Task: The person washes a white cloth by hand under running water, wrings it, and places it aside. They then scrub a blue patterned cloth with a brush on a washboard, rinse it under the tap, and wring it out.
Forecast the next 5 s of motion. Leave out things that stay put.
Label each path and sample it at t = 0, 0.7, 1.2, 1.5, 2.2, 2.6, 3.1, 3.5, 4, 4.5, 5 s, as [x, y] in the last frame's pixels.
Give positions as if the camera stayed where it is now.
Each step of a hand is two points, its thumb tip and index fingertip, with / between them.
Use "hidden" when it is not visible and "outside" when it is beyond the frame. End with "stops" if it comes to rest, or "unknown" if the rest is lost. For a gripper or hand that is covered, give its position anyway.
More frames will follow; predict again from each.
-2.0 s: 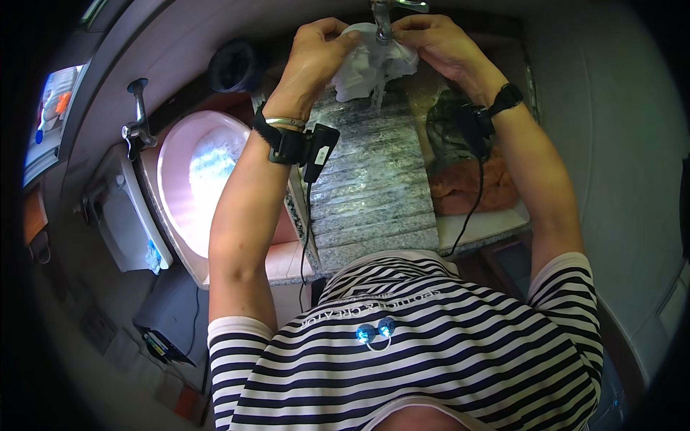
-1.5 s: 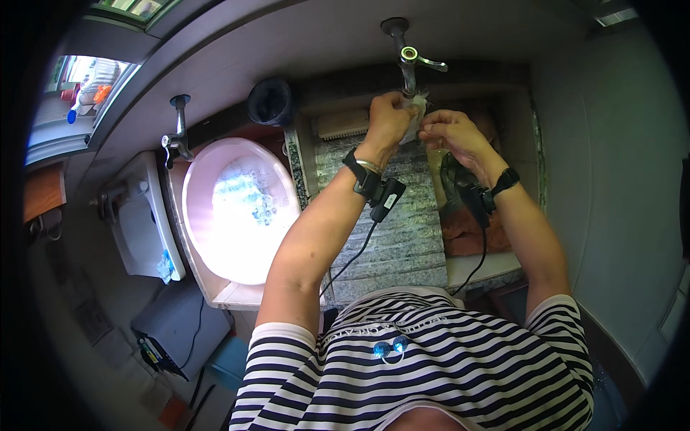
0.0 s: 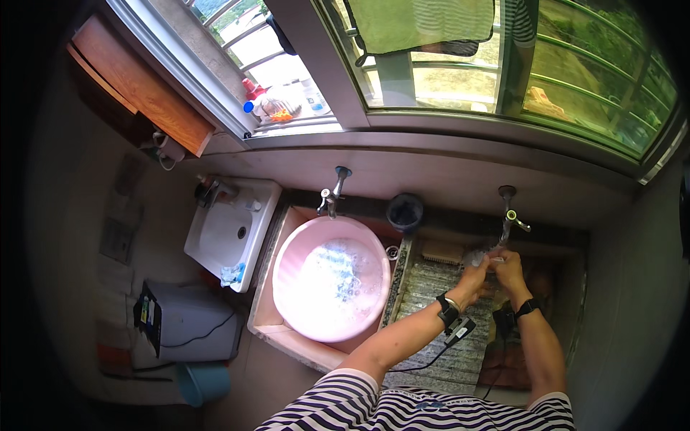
white cloth: [480, 259] [494, 270] [488, 270] [501, 269] [486, 260] [486, 248] [478, 247] [486, 269] [474, 283] [464, 296] [467, 295]
left hand: [491, 259]/[493, 267] [490, 248]/[499, 259] [491, 291]/[487, 282] [488, 276]/[490, 262] [478, 251]/[486, 255] [477, 243]/[485, 242] [486, 248]/[487, 246] [485, 275]/[486, 260] [467, 291]/[464, 280] [468, 311]/[464, 283] [465, 312]/[463, 285]
right hand: [489, 264]/[489, 260] [508, 249]/[493, 252] [486, 261]/[482, 266] [501, 265]/[503, 266] [504, 295]/[502, 298] [499, 279]/[497, 281] [494, 240]/[490, 238] [515, 267]/[509, 266] [478, 277]/[481, 271] [459, 294]/[464, 292] [455, 302]/[461, 300]

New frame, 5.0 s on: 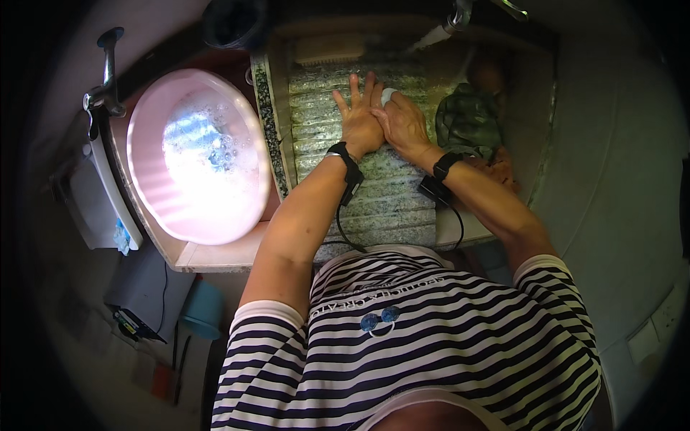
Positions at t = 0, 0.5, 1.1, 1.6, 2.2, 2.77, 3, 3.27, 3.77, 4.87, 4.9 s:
white cloth: [387, 98] [426, 55] [426, 67] [422, 54] [414, 62] [420, 43] [388, 52] [407, 59] [409, 46] [425, 61] [427, 61]
left hand: [390, 120]/[377, 83] [411, 73]/[391, 39] [417, 38]/[420, 31] [408, 25]/[396, 15] [434, 44]/[433, 14] [421, 35]/[423, 12] [336, 65]/[332, 54] [386, 85]/[379, 85] [401, 68]/[400, 79] [434, 49]/[435, 49] [433, 48]/[433, 48]
right hand: [373, 113]/[380, 106] [415, 47]/[418, 35] [454, 54]/[452, 42] [470, 36]/[475, 27] [441, 35]/[431, 17] [406, 70]/[407, 50] [431, 51]/[435, 39] [420, 56]/[415, 32] [435, 44]/[434, 24] [509, 31]/outside [519, 26]/outside

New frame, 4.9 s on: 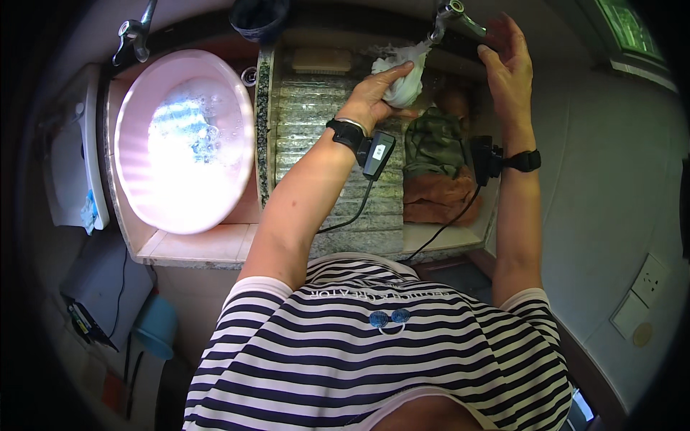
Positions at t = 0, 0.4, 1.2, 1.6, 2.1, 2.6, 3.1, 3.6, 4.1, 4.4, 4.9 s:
white cloth: [403, 78] [404, 70] [371, 146] [363, 186] [365, 169] [362, 174] [369, 178] [376, 187] [379, 224] [414, 219] [451, 236]
chrome tap lever handle: [470, 20] [451, 15] [455, 23] stops
left hand: [410, 66]/[409, 68] [413, 77]/[408, 71] [377, 170]/[371, 160] [375, 212]/[378, 197] [355, 174]/[353, 161] [371, 200]/[367, 197] [361, 187]/[357, 173] [365, 192]/[367, 175] [382, 218]/[378, 213] [348, 174]/[360, 170] [381, 115]/[418, 114]
right hand: [480, 43]/[494, 17] [448, 49]/[460, 16] [377, 149]/[388, 109] [371, 172]/[347, 150] [355, 176]/[361, 161] [376, 173]/[355, 148] [365, 179]/[369, 171] [365, 193]/[370, 175] [398, 225]/[402, 215] [449, 248]/[460, 263] [480, 265]/[492, 259]

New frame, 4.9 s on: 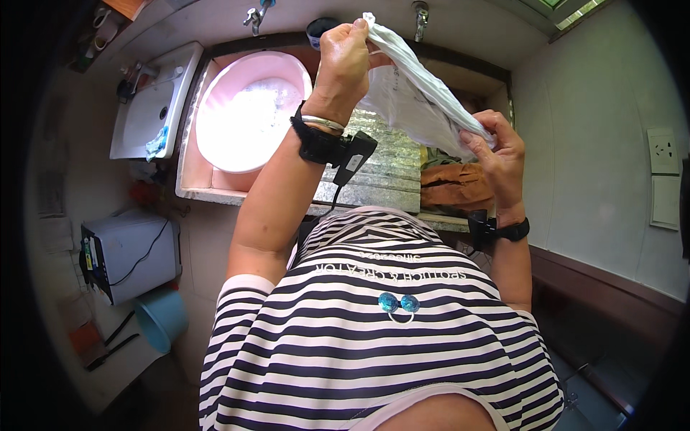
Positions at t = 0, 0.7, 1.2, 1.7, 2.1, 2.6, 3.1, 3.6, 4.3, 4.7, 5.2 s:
white cloth: [420, 95] [365, 77] [394, 68] [413, 71] [400, 73] [415, 66] [407, 67] [429, 62] [407, 73] [416, 81] [394, 73]
left hand: [364, 21]/[382, 28] [379, 69]/[375, 71] [396, 45]/[401, 53] [412, 50]/[418, 51] [393, 41]/[398, 43] [409, 49]/[404, 54] [404, 44]/[399, 48] [415, 44]/[410, 52] [410, 65]/[415, 66] [413, 53]/[418, 58] [380, 70]/[390, 70]
right hand: [461, 138]/[469, 129] [443, 62]/[443, 62] [416, 30]/[419, 21] [438, 38]/[433, 23] [421, 84]/[421, 83] [428, 49]/[429, 48] [429, 42]/[427, 40] [446, 40]/[445, 39] [413, 59]/[406, 59] [426, 71]/[421, 83] [370, 72]/[378, 74]

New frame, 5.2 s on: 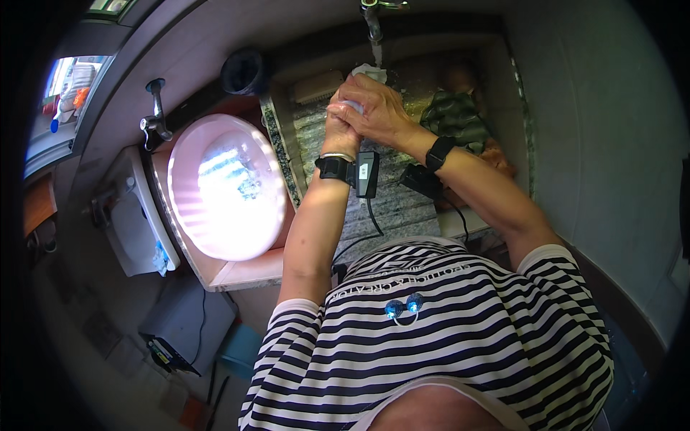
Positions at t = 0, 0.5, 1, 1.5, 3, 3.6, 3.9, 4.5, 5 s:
white cloth: [362, 86] [370, 92] [390, 73] [394, 75] [384, 86] [389, 63] [376, 73] [393, 53] [383, 55]
left hand: [343, 84]/[355, 76] [358, 81]/[366, 68] [397, 89]/[381, 52] [385, 66]/[374, 59] [380, 70]/[379, 63] [381, 58]/[386, 52] [368, 61]/[374, 59] [388, 49]/[392, 42] [371, 46]/[375, 35]
right hand: [332, 109]/[342, 102] [359, 68]/[371, 73] [380, 60]/[384, 57] [398, 55]/[399, 48] [402, 25]/[398, 8] outside stops

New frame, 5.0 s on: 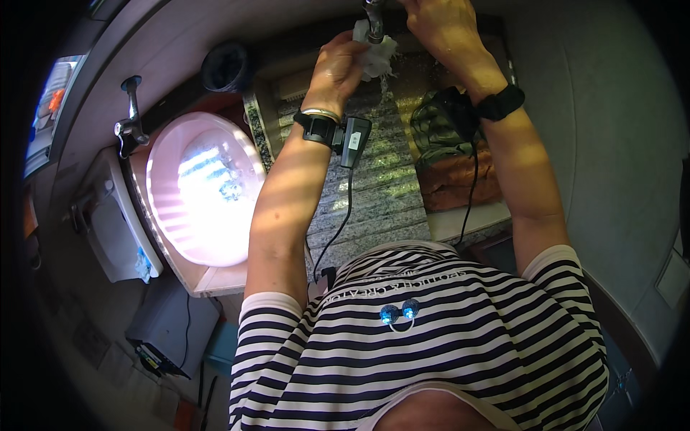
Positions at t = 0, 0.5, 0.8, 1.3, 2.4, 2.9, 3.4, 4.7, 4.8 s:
white cloth: [375, 52] [374, 54] [365, 59] [388, 58] [372, 73] [379, 73] [389, 63] [356, 178] [346, 211]
chrome tap lever handle: hidden hidden hidden outside outside outside outside [359, 82] [359, 82]
left hand: [364, 41]/[368, 30] [360, 37]/[363, 34] [357, 50]/[357, 45] [382, 59]/[385, 48] [353, 74]/[348, 73] [348, 53]/[378, 60] [378, 53]/[379, 52] [369, 205]/[371, 193] [361, 231]/[376, 211]
right hand: outside outside [409, 7]/outside [412, 14]/outside [386, 70]/[385, 55] [395, 66]/[385, 49] [413, 9]/outside [375, 208]/[345, 174] [379, 206]/[315, 231]

